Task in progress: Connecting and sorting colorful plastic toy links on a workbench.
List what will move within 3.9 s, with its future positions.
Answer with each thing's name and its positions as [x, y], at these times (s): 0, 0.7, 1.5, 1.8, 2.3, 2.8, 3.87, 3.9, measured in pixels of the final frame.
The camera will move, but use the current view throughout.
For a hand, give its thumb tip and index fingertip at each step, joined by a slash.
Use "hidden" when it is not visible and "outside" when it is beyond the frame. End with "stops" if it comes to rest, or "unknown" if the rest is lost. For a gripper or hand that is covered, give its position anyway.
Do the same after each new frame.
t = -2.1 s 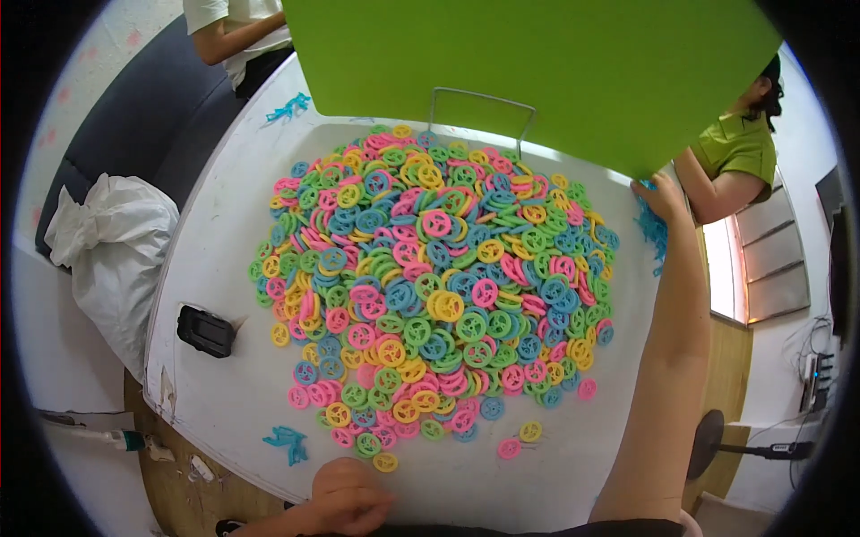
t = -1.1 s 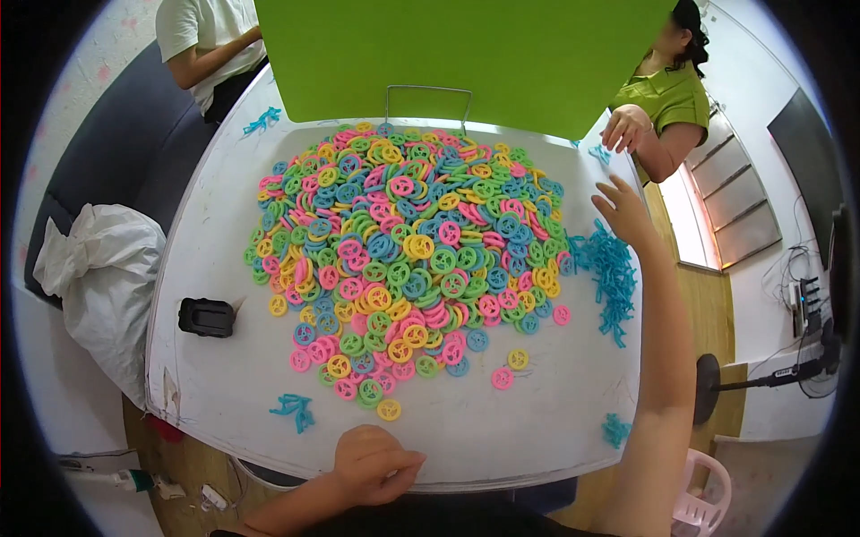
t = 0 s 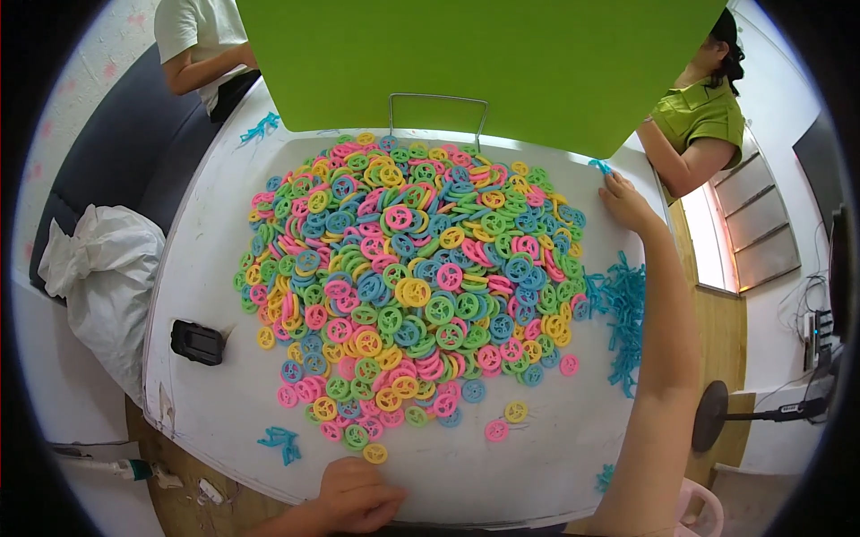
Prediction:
pile of teal plastic forks: [621, 309] [621, 309] [618, 356] [623, 351] [617, 351] [620, 372] [531, 414] [531, 414]
small clump of teal forks: [599, 166] [621, 206] [649, 272] [649, 272] hidden hidden hidden hidden
left hand: [399, 492]/[402, 494] [405, 499]/[413, 499] [408, 500]/[415, 500] [405, 497]/[412, 498] [498, 504]/[522, 462] [666, 341]/[650, 300] [555, 446]/[569, 424] [527, 456]/[546, 435]
right hand: [603, 191]/[604, 176] [607, 288]/[606, 245] [610, 344]/[606, 328] [631, 289]/[633, 266] [634, 323]/[629, 301] [652, 340]/[648, 320] [550, 497]/[566, 471] [545, 496]/[559, 472]

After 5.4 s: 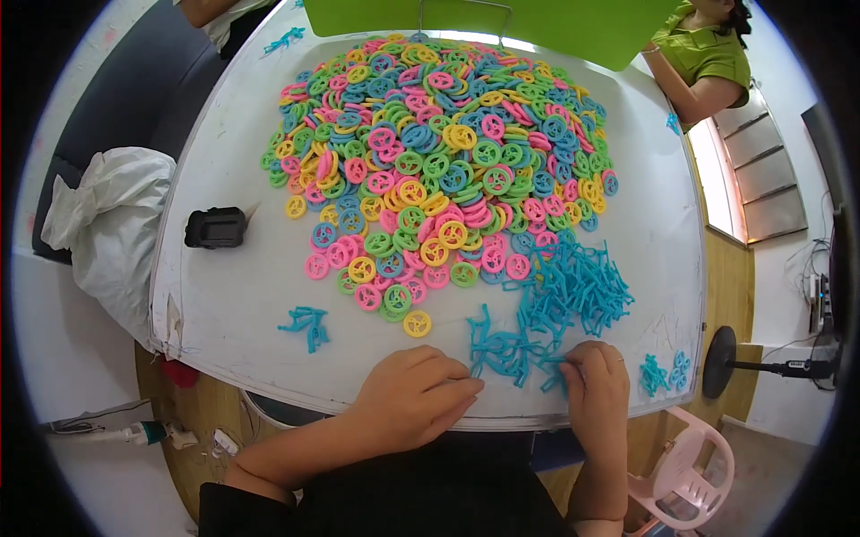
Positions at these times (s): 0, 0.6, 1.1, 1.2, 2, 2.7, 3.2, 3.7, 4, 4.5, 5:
teal plastic fork: hidden hidden hidden [481, 341] [470, 328] [468, 327] [470, 337] [462, 335] [460, 335] [460, 349] [482, 341]
pink plastic wheel: hidden hidden hidden hidden [492, 323] [485, 328] [489, 329] [479, 328] [485, 334] stops
left hand: [466, 397]/[479, 386] [474, 392]/[486, 369] [478, 385]/[486, 356] [470, 369]/[478, 343] [465, 346]/[467, 321] [463, 346]/[461, 321] [473, 358]/[473, 330] [467, 357]/[458, 316] [465, 350]/[457, 310] [472, 363]/[458, 322] [469, 364]/[469, 324]
right hand: [569, 367]/[576, 361] [555, 386]/[552, 375] [516, 359]/[515, 336] [522, 321]/[520, 293] [491, 324]/[488, 312] [488, 320]/[494, 320] [494, 327]/[494, 310] [483, 353]/[473, 315] [481, 356]/[474, 313] [484, 368]/[474, 320] [488, 358]/[477, 327]

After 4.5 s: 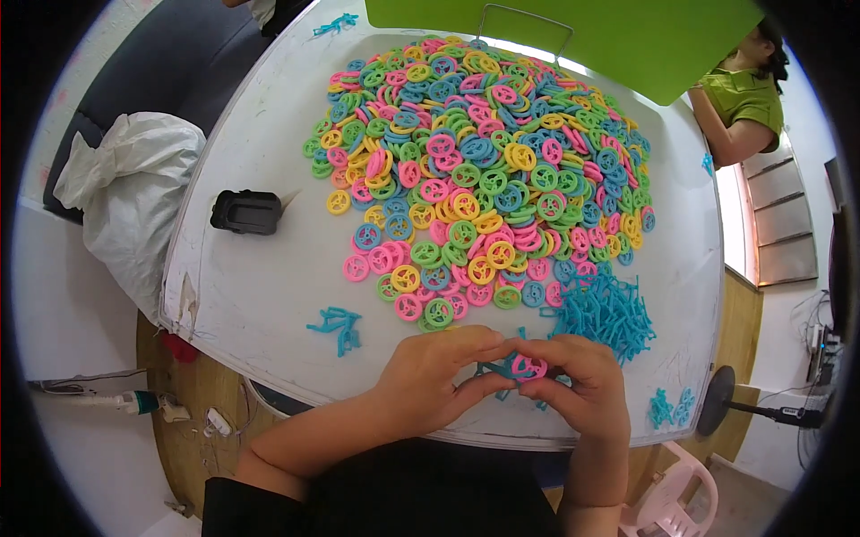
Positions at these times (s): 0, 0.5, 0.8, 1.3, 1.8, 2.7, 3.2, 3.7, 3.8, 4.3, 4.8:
teal plastic fork: [500, 369] [518, 363] [529, 371] [527, 381] [531, 404] [503, 380] [506, 378] [495, 366] [491, 360] [490, 349] [508, 355]
pink plastic wheel: [528, 367] [529, 360] [539, 364] [549, 372] [544, 398] [511, 395] stops
pink plastic wheel: hidden hidden hidden hidden hidden hidden hidden hidden [602, 239] [594, 308] [534, 356]
left hand: [509, 384]/[502, 343] [501, 383]/[509, 345] [512, 399]/[522, 366] [510, 416]/[514, 396] [503, 419]/[517, 415] [502, 399]/[503, 373] [505, 392]/[512, 371] [496, 378]/[508, 359] [497, 373]/[507, 354] [489, 359]/[493, 341] [499, 367]/[504, 351]
right hand: [518, 389]/[517, 343] [521, 379]/[515, 349] [543, 366]/[534, 337] [550, 380]/[543, 343] [546, 397]/[536, 373] [521, 390]/[521, 371] [621, 283]/[622, 256] [601, 248]/[604, 232] [602, 244]/[607, 230] [594, 301]/[594, 294] [531, 349]/[530, 351]

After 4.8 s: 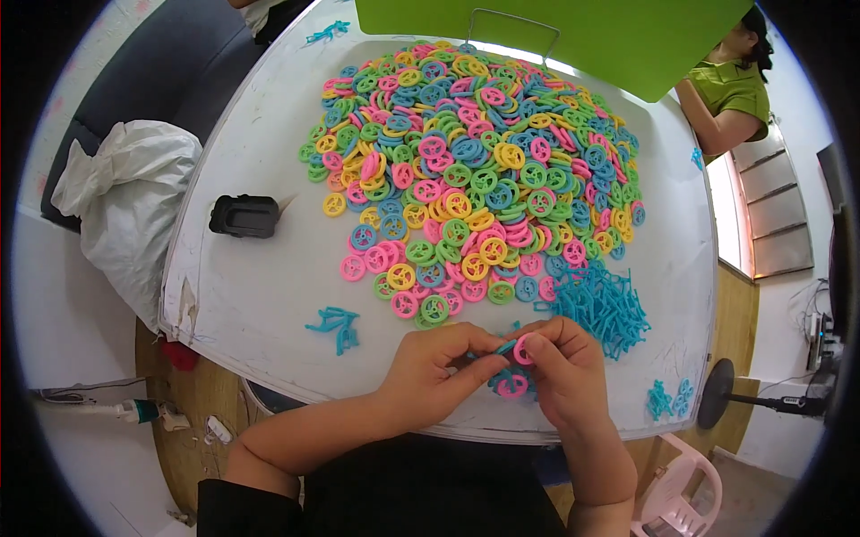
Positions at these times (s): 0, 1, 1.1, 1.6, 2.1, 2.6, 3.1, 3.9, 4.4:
teal plastic fork: [503, 349] [500, 355] [501, 355] [508, 364] [518, 374] [515, 369] [554, 416] hidden hidden
pink plastic wheel: [512, 387] [512, 387] [512, 387] [512, 387] [512, 387] [512, 387] [559, 381] hidden hidden
pink plastic wheel: [528, 349] [525, 356] [526, 357] [533, 351] [526, 367] [519, 369] [584, 418] hidden hidden
tangled teal plastic forks: [578, 399] [578, 399] [578, 399] [578, 399] [578, 399] [578, 399] [578, 399] [578, 399] [571, 425]
left hand: [495, 361]/[498, 345] [499, 368]/[504, 351] [497, 369]/[502, 352] [502, 376]/[503, 360] [501, 388]/[500, 373] [501, 376]/[496, 366] [510, 425]/[517, 383] [492, 379]/[504, 372] [512, 413]/[527, 392]
right hand: [525, 342]/[524, 345] [526, 356]/[527, 342] [528, 350]/[529, 345] [535, 352]/[534, 345] [522, 381]/[528, 341] [515, 385]/[521, 351] [575, 433]/[577, 413] [582, 465]/[593, 450] [583, 436]/[590, 427]

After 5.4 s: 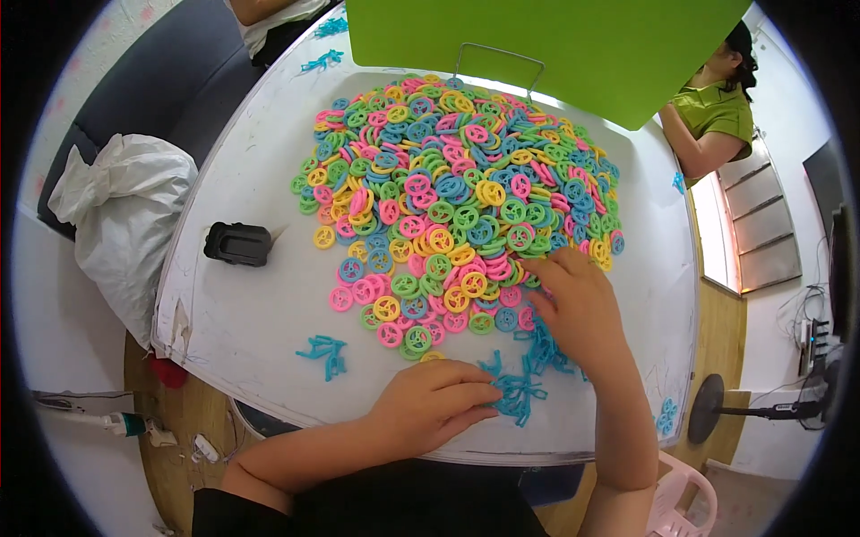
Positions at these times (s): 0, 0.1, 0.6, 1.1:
right hand: [538, 290]/[538, 265] [533, 287]/[530, 260] [539, 283]/[547, 264] [559, 308]/[563, 292]

